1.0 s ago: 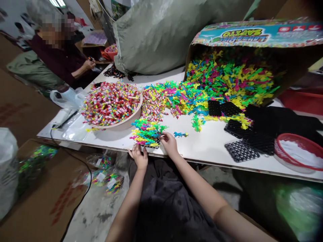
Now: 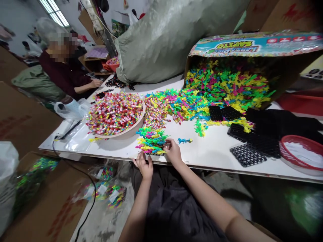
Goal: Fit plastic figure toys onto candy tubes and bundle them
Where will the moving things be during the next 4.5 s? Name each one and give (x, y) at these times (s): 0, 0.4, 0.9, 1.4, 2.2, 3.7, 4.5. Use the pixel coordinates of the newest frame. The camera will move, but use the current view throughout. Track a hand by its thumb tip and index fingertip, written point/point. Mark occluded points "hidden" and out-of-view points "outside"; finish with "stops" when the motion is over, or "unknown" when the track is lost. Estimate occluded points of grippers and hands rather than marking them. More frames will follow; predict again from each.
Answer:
blue plastic figure toy: (185, 141) (185, 141) (185, 141) (186, 149) (164, 179) (167, 186) (169, 187)
red and white candy tube: hidden hidden hidden hidden (180, 120) (179, 176) (179, 180)
left hand: (149, 157)/(143, 151) (149, 157)/(144, 151) (149, 157)/(145, 151) (155, 169)/(152, 163) (166, 180)/(165, 177) (164, 191)/(166, 189) (164, 196)/(167, 189)
right hand: (165, 147)/(164, 142) (164, 147)/(163, 146) (165, 148)/(163, 145) (192, 150)/(189, 149) (181, 125)/(181, 124) (175, 180)/(176, 175) (173, 185)/(175, 180)

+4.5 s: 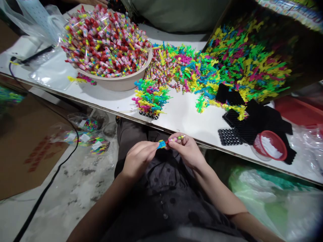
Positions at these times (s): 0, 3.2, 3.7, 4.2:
blue plastic figure toy: (160, 145) (181, 106) (172, 108) (168, 106)
red and white candy tube: (176, 140) (168, 109) (163, 110) hidden
left hand: (156, 150)/(160, 146) (143, 160)/(141, 169) (135, 158)/(139, 160) (134, 159)/(137, 162)
right hand: (169, 142)/(170, 139) (167, 110)/(167, 107) (162, 110)/(162, 113) (161, 111)/(162, 110)

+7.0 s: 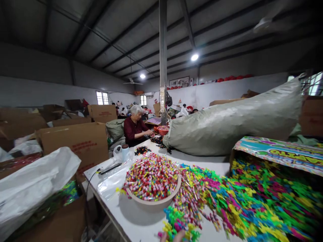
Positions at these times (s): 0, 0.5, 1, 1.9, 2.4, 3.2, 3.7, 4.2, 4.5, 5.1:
red and white candy tube: hidden hidden hidden hidden hidden (209, 222) outside outside outside outside

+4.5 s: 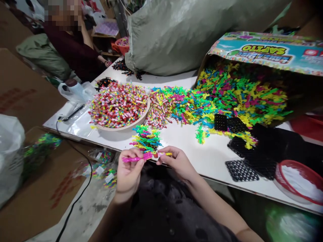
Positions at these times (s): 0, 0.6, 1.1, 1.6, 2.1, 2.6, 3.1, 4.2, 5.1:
pink plastic figure toy: (138, 158) (138, 158) (137, 156) (139, 156) (142, 159) (139, 164) (141, 178) (171, 144) (162, 147)
red and white candy tube: (163, 155) (161, 153) (163, 155) (162, 156) (163, 161) (162, 167) (162, 184) (168, 157) (155, 151)
left hand: (144, 161)/(134, 158) (144, 159)/(133, 159) (143, 158)/(133, 155) (147, 156)/(139, 153) (150, 160)/(144, 152) (147, 167)/(145, 162) (150, 182)/(148, 177) (141, 184)/(145, 179) (141, 183)/(145, 178)
right hand: (159, 158)/(158, 153) (158, 157)/(157, 152) (158, 159)/(157, 154) (159, 158)/(157, 154) (161, 164)/(158, 159) (159, 171)/(156, 166) (161, 188)/(158, 185) (168, 158)/(168, 154) (157, 151)/(158, 150)

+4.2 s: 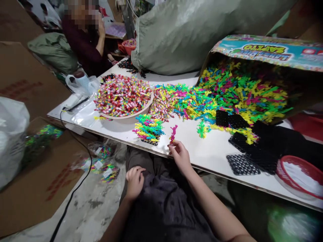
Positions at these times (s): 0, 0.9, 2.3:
pink plastic figure toy: (174, 133) (164, 137) hidden
red and white candy tube: (170, 145) (157, 141) hidden
right hand: (170, 146)/(170, 143) (159, 141)/(160, 140) (160, 140)/(161, 138)

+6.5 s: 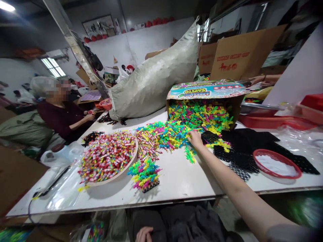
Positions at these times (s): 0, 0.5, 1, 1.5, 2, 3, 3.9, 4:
yellow plastic horse figure toy: (189, 136) (175, 161) (173, 201) (152, 213) (142, 202) (144, 220) (167, 172) (167, 168)
red and pink candy tube: hidden hidden hidden (166, 148) (166, 184) (168, 192) (171, 182) (170, 180)
right hand: (188, 137)/(187, 135) (176, 158)/(174, 157) unknown

